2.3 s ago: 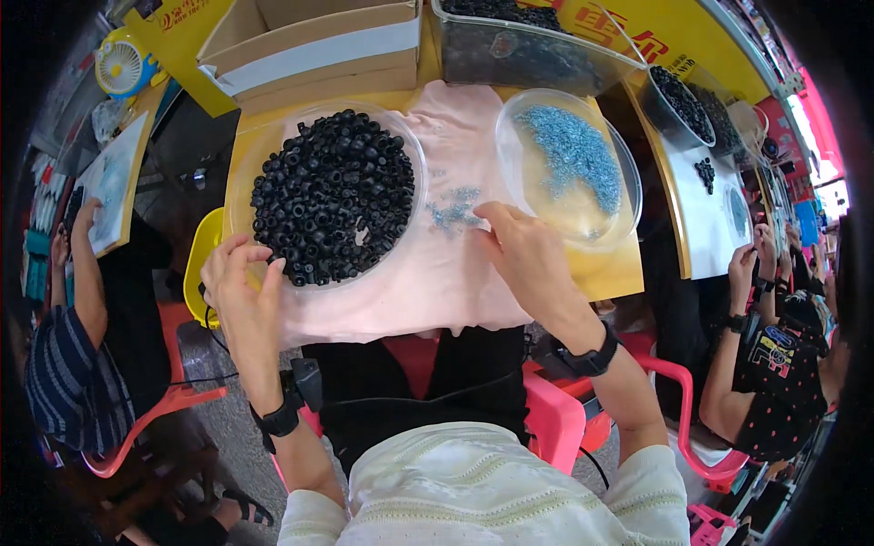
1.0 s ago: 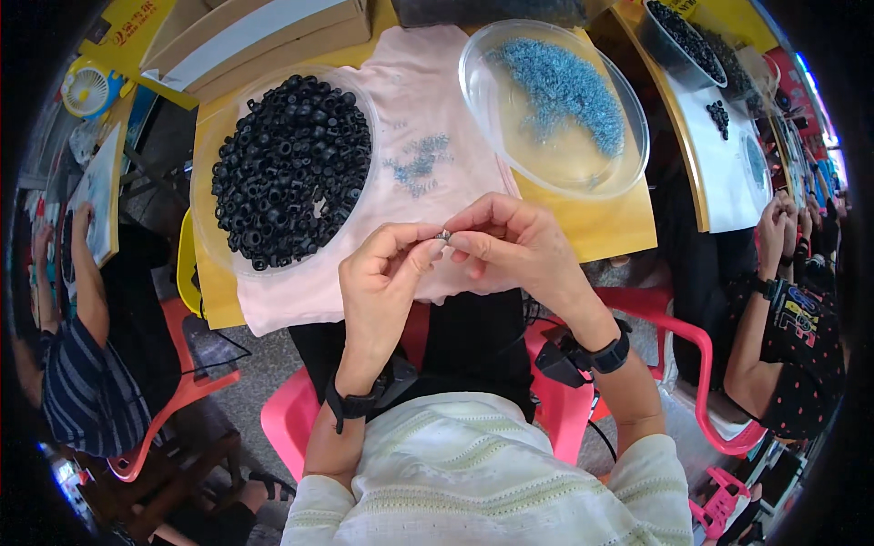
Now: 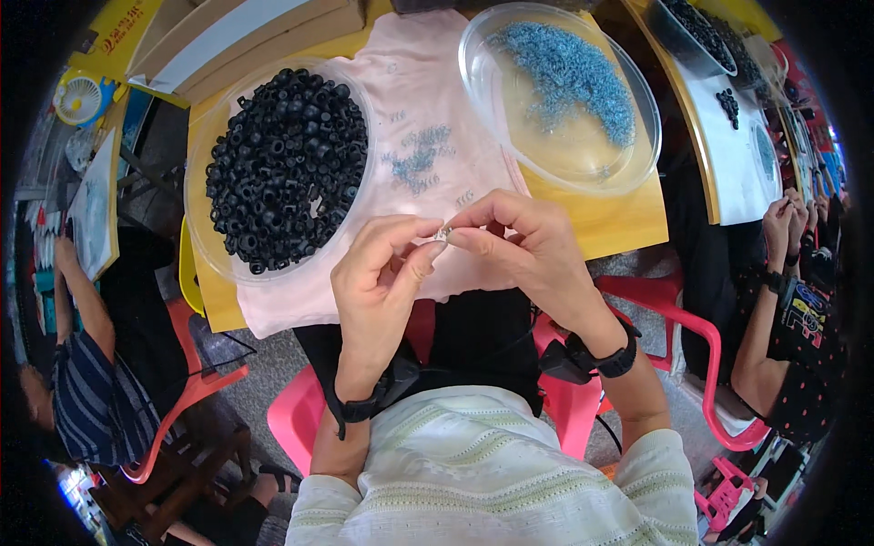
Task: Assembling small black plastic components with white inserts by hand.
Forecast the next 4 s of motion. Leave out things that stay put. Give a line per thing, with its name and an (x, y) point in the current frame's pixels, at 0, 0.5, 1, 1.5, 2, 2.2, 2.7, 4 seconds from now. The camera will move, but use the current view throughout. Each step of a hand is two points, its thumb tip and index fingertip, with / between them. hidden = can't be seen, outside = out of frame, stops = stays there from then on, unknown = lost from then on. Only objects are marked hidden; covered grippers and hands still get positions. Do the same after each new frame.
small tangled metal springs: hidden hidden hidden (412, 160) (424, 203) (428, 207) (436, 220) (425, 232)
left hand: (432, 245)/(430, 223) (424, 237)/(420, 221) (406, 242)/(404, 224) (404, 239)/(404, 219) (409, 217)/(411, 209) (403, 218)/(404, 224) (415, 241)/(408, 207) (419, 248)/(420, 230)
right hand: (460, 237)/(461, 228) (478, 228)/(478, 216) (408, 187)/(417, 171) (430, 164)/(431, 154) (445, 203)/(445, 190) (451, 210)/(454, 197) (454, 217)/(448, 206) (441, 230)/(449, 243)

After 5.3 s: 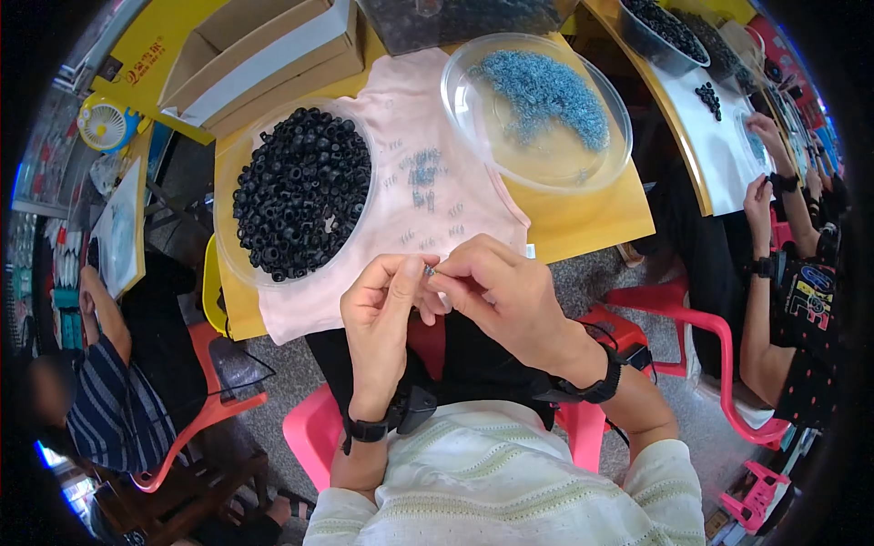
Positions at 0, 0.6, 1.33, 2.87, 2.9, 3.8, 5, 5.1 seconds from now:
small tangled metal springs: (429, 272) (432, 274) (434, 265) (457, 252) (457, 253) (456, 240) (463, 248) (465, 250)
left hand: (416, 264)/(432, 257) (424, 283)/(423, 264) (419, 273)/(422, 256) (444, 256)/(450, 251) (446, 259)/(450, 252) (439, 241)/(453, 238) (448, 258)/(450, 231) (456, 263)/(459, 235)
right hand: (443, 280)/(450, 270) (449, 276)/(446, 276) (456, 282)/(457, 258) (472, 265)/(479, 259) (474, 265)/(480, 261) (468, 254)/(480, 247) (483, 251)/(484, 272) (485, 239)/(484, 273)

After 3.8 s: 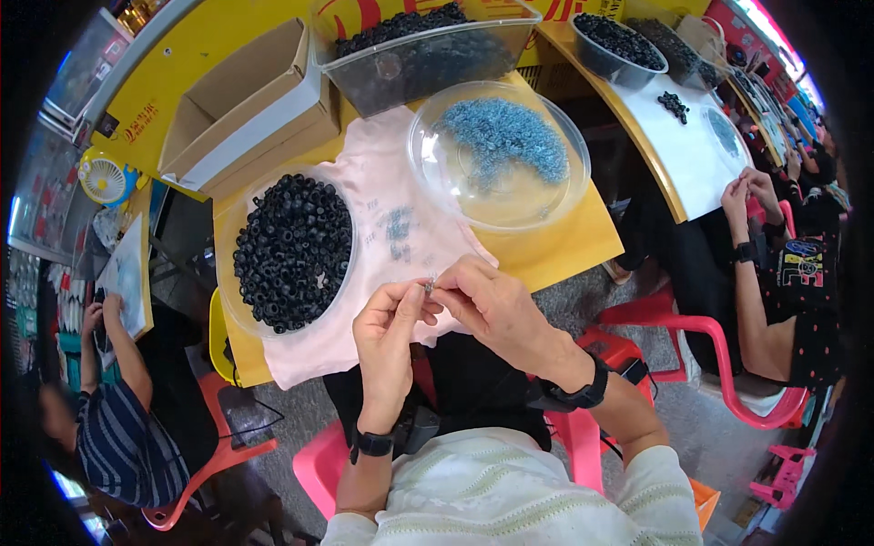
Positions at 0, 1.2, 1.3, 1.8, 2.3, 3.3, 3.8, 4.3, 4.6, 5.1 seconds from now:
left hand: (414, 289)/(427, 285) (424, 304)/(423, 279) (431, 307)/(432, 282) (434, 311)/(435, 289) (412, 300)/(416, 283) (411, 304)/(411, 288) (405, 294)/(410, 296) (395, 278)/(409, 308) (380, 281)/(397, 307) (377, 306)/(379, 298)
right hand: (440, 299)/(450, 291) (452, 295)/(456, 313) (453, 284)/(456, 314) (445, 274)/(454, 311) (432, 286)/(432, 288) (428, 290)/(431, 297) (431, 291)/(431, 290) (434, 289)/(433, 275) (439, 281)/(440, 269) (435, 298)/(438, 288)

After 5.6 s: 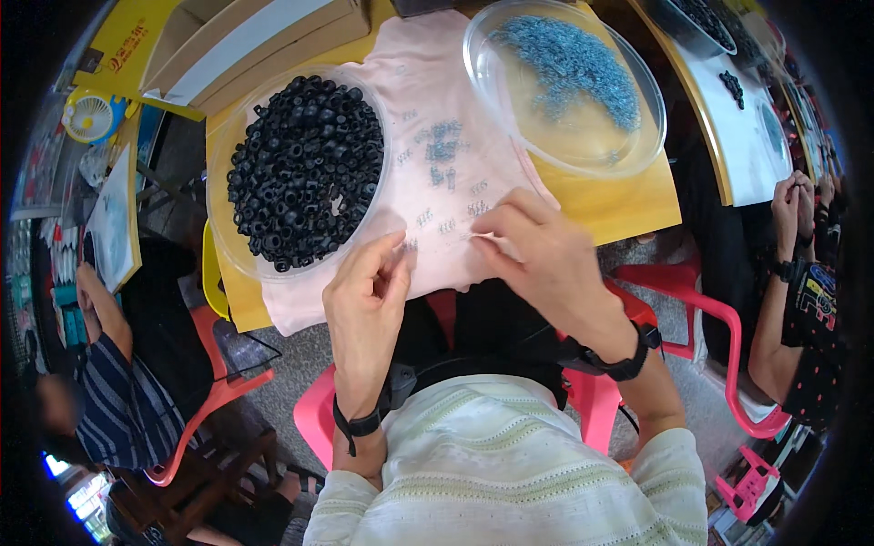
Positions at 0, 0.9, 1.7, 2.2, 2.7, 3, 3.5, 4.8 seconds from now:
small tangled metal springs: (477, 209) (471, 273) hidden hidden hidden hidden hidden hidden
small tangled metal springs: hidden (436, 176) (436, 176) (436, 176) (436, 176) (434, 189) (431, 214) hidden
left hand: (403, 264)/(399, 242) (457, 284)/(455, 264) (419, 238)/(413, 222) (418, 235)/(414, 221) (424, 228)/(419, 215) (416, 227)/(414, 212) (420, 230)/(421, 204) (393, 234)/(401, 238)
right hand: (488, 243)/(495, 232) (487, 274)/(486, 264) (466, 183)/(472, 177) (468, 182)/(466, 172) (471, 188)/(464, 179) (465, 183)/(451, 173) (447, 211)/(447, 206) (448, 192)/(446, 184)

